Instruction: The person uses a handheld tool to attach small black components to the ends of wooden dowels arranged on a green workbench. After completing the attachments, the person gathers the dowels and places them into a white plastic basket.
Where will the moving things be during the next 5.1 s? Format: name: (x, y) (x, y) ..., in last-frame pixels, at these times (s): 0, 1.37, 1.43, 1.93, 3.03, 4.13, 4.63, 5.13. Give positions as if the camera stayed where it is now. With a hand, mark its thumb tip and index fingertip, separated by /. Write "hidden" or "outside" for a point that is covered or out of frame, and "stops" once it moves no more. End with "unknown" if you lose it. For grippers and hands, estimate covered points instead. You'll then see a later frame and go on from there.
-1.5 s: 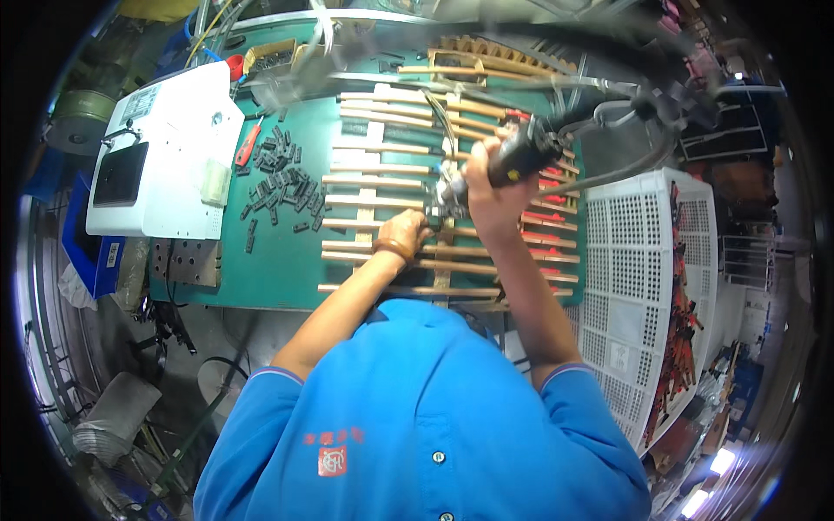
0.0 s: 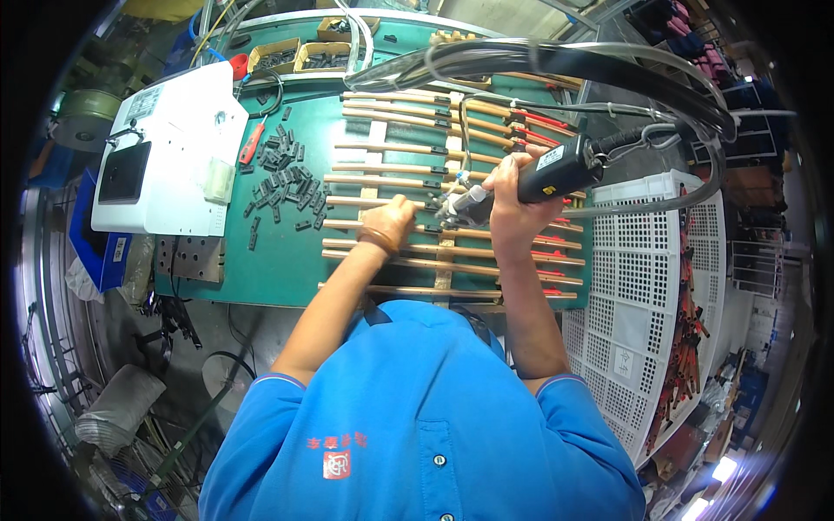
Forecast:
black pneumatic screwdriver: (532, 180) (509, 182) (506, 180) (496, 174) (567, 183) (565, 200) (532, 193) (530, 212)
left hand: (414, 220)/(409, 213) (435, 234)/(428, 225) (431, 233)/(425, 224) (425, 234)/(421, 226) (392, 241)/(398, 229) (366, 236)/(370, 229) (343, 232)/(350, 220) (359, 237)/(370, 229)
right hand: (500, 163)/(532, 145) (476, 171)/(502, 153) (472, 167)/(493, 154) (460, 170)/(483, 148) (565, 145)/(583, 130) (548, 175)/(572, 150) (523, 162)/(547, 138) (524, 181)/(551, 159)

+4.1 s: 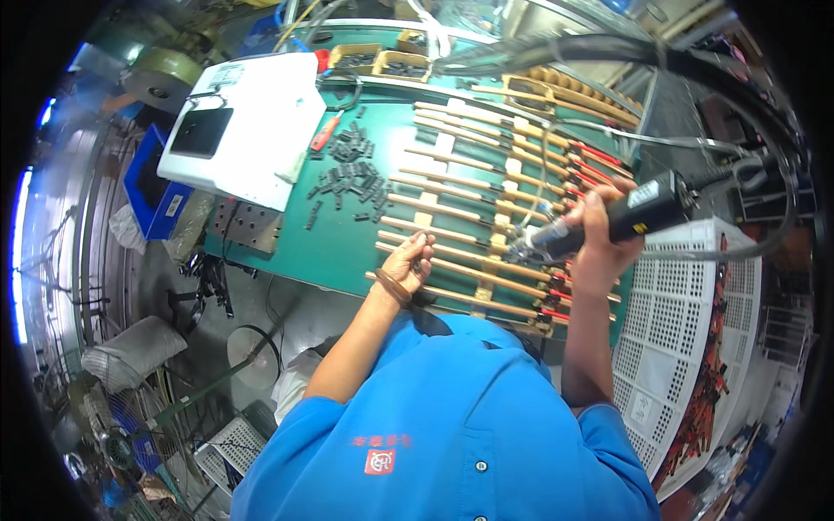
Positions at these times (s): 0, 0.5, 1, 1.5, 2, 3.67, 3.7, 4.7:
black pneumatic screwdriver: (603, 223) (574, 210) (570, 228) (569, 226) (568, 228) (589, 250) stops
small black plastic clip: hidden hidden hidden hidden hidden (457, 292) (457, 292) (472, 256)
left hand: (419, 238)/(424, 232) (398, 230)/(406, 220) (413, 237)/(424, 231) (347, 227)/(349, 224) (358, 251)/(360, 230) (450, 290)/(462, 279) (445, 298)/(460, 287) (466, 262)/(470, 249)
right hand: (590, 197)/(615, 177) (569, 182)/(592, 162) (568, 199)/(594, 183) (567, 194)/(591, 178) (567, 197)/(590, 181) (567, 226)/(595, 210) stops

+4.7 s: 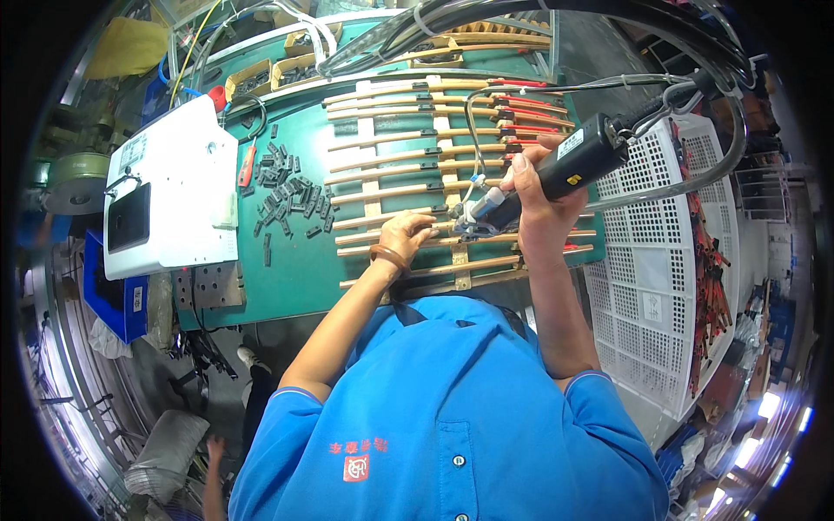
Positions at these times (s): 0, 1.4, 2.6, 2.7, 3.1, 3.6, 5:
black pneumatic screwdriver: (547, 178) (525, 172) (501, 183) (492, 186) (530, 165) (553, 174) (552, 192)
left hand: (431, 233)/(430, 219) (442, 233)/(440, 224) (439, 233)/(437, 226) (438, 234)/(437, 226) (438, 232)/(440, 216) (276, 228)/(264, 221) (422, 247)/(427, 237)
right hand: (516, 163)/(540, 136) (489, 159)/(520, 133) (464, 178)/(487, 156) (460, 177)/(481, 158) (506, 146)/(530, 128) (544, 142)/(560, 120) (527, 170)/(546, 147)

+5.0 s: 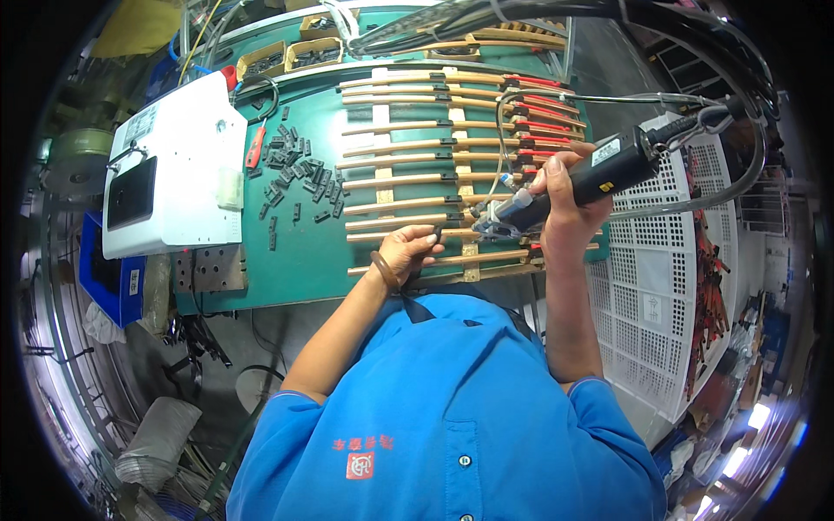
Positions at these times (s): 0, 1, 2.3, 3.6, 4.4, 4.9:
black pneumatic screwdriver: (573, 185) (549, 182) (533, 200) (539, 184) (580, 207) (585, 221)
small black plastic clip: (437, 234) (454, 229) stops
left hand: (433, 237)/(437, 227) (452, 237)/(450, 230) (454, 237)/(451, 231) (453, 236)/(449, 224) (443, 258)/(446, 249) (443, 264)/(445, 259)
right hand: (550, 162)/(569, 142) (517, 164)/(542, 146) (499, 183)/(508, 186) (515, 167)/(541, 148) (555, 183)/(577, 159) (562, 196)/(585, 172)

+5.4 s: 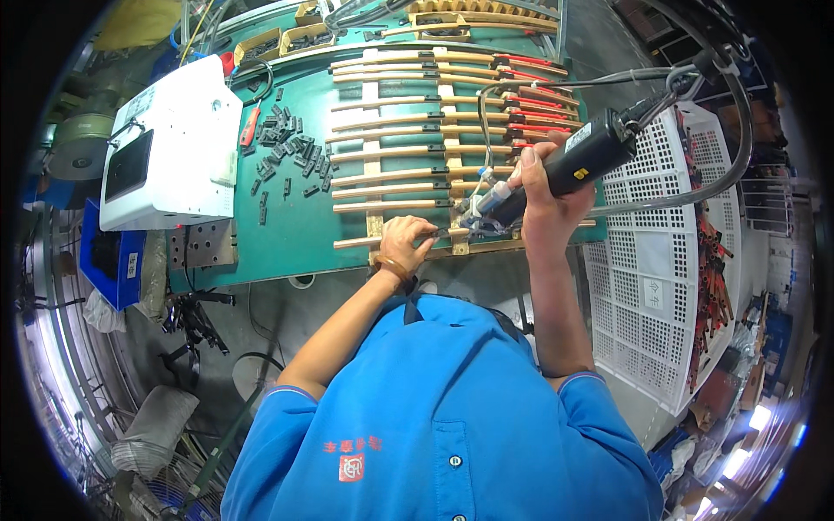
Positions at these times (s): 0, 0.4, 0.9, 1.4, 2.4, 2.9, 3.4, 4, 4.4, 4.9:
black pneumatic screwdriver: (555, 173) (559, 168) (546, 164) (543, 160) (535, 167) (535, 172) (539, 172) (552, 175) (545, 174) (537, 179)
small black plastic clip: (435, 233) (422, 278) hidden hidden hidden hidden hidden hidden hidden hidden
small black plastic clip: hidden hidden hidden hidden (427, 257) (428, 254) (432, 250) (445, 233) stops
left hand: (433, 238)/(432, 229) (416, 280)/(420, 267) (435, 303)/(448, 282) (260, 213)/(245, 203) (422, 255)/(423, 242) (421, 254)/(423, 241) (426, 249)/(432, 236) (444, 239)/(444, 230) stops
right hand: (525, 154)/(549, 130) (529, 150)/(549, 128) (523, 138)/(542, 117) (526, 134)/(546, 112) (505, 145)/(527, 114) (508, 149)/(529, 117) (512, 150)/(532, 123) (522, 155)/(547, 135) (508, 158)/(534, 137) (500, 163)/(522, 146)

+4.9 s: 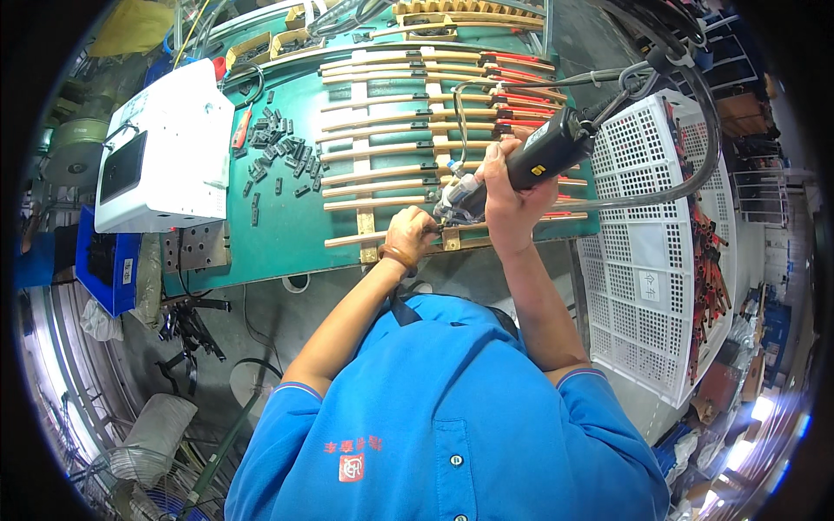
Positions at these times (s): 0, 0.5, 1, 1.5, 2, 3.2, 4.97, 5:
black pneumatic screwdriver: (523, 167) (512, 174) (502, 182) (489, 187) (499, 186) (549, 142) (508, 189) (508, 189)
right hand: (485, 153)/(507, 135) (477, 160)/(501, 144) (464, 174)/(478, 168) (455, 183)/(479, 159) (462, 183)/(485, 160) (520, 123)/(538, 99) (478, 175)/(499, 159) (479, 175)/(500, 159)

